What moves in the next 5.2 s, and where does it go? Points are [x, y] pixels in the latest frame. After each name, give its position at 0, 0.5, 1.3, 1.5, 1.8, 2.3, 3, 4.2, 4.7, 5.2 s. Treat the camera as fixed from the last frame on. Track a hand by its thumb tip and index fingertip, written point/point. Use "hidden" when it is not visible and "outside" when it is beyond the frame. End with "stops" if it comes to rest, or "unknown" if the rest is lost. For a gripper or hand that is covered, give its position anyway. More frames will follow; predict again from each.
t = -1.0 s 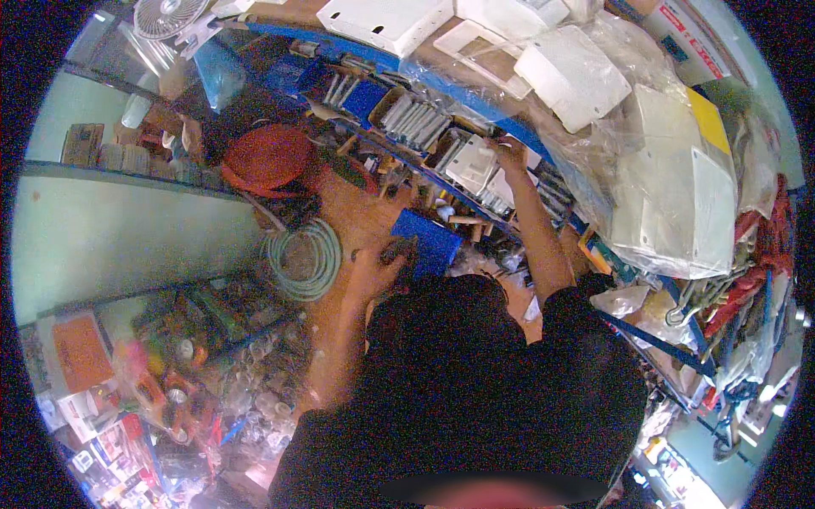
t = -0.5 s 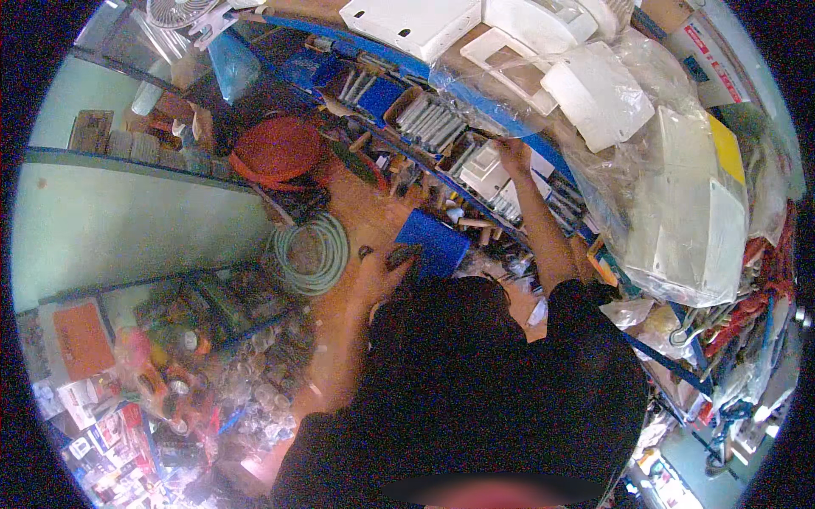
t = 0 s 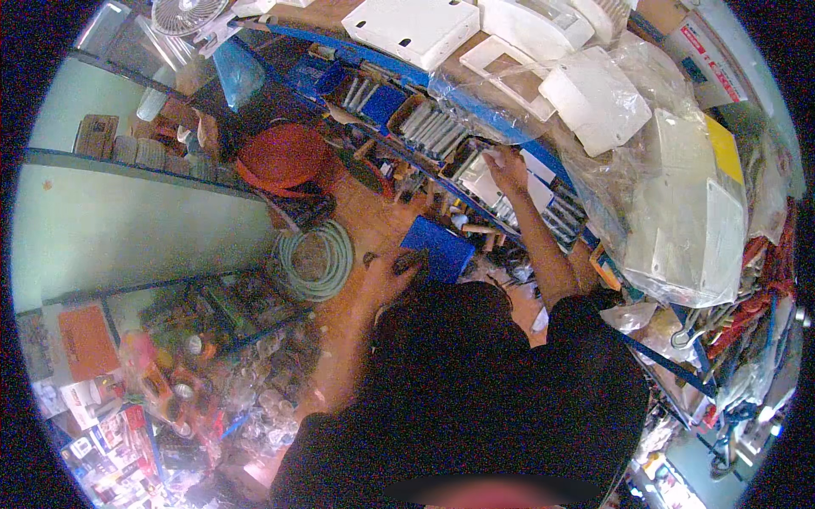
dark patterned cloth: [410, 263] [412, 267] [424, 210] [423, 209] [419, 185] [427, 205] [426, 207] [462, 268] [411, 267] [430, 250]
white electrical box with slotted holes: [411, 25] [411, 25] [411, 25] [411, 25] [411, 25] [411, 25] [411, 25] [403, 11] [387, 199] [403, 201]
left hand: [416, 268]/[413, 253] [418, 272]/[416, 256] [420, 211]/[422, 204] [409, 193]/[403, 181] [381, 169]/[386, 163] [391, 178]/[391, 158] [431, 219]/[420, 188] [427, 49]/outside [396, 259]/[326, 188] [380, 258]/[362, 190]
right hand: [489, 156]/[497, 149] [509, 162]/[518, 151] [448, 223]/[446, 196] [428, 237]/[433, 201] [450, 210]/[463, 173] [460, 200]/[450, 176] [431, 199]/[441, 174] [458, 242]/[458, 214] [402, 222]/[414, 141] [427, 203]/[425, 155]

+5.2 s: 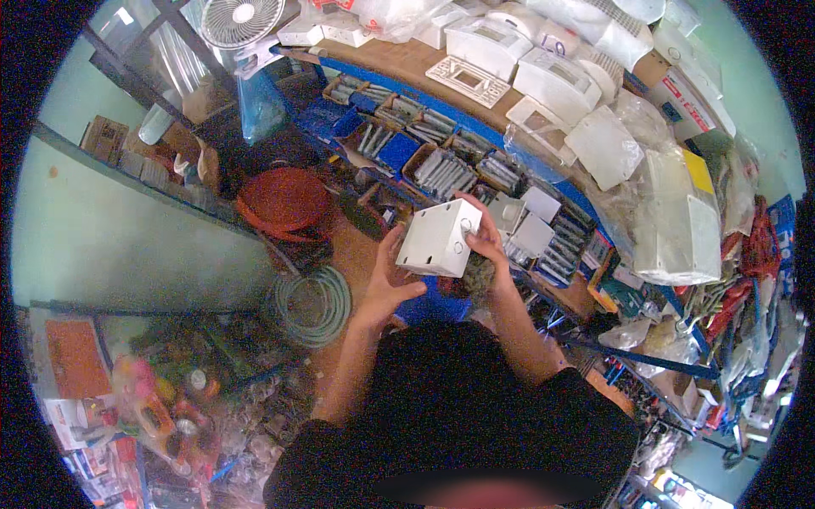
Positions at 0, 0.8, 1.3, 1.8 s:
dark patterned cloth: [471, 277] [414, 276] [463, 239] [415, 228]
white electrical box with slotted holes: [438, 238] [434, 223] [437, 260] [455, 252]
left hand: [425, 287]/[398, 228] [404, 288]/[401, 267] [447, 258]/[434, 222] [433, 256]/[413, 216]
right hand: [473, 236]/[461, 196] [467, 229]/[468, 191] [485, 229]/[460, 227] [506, 244]/[487, 229]

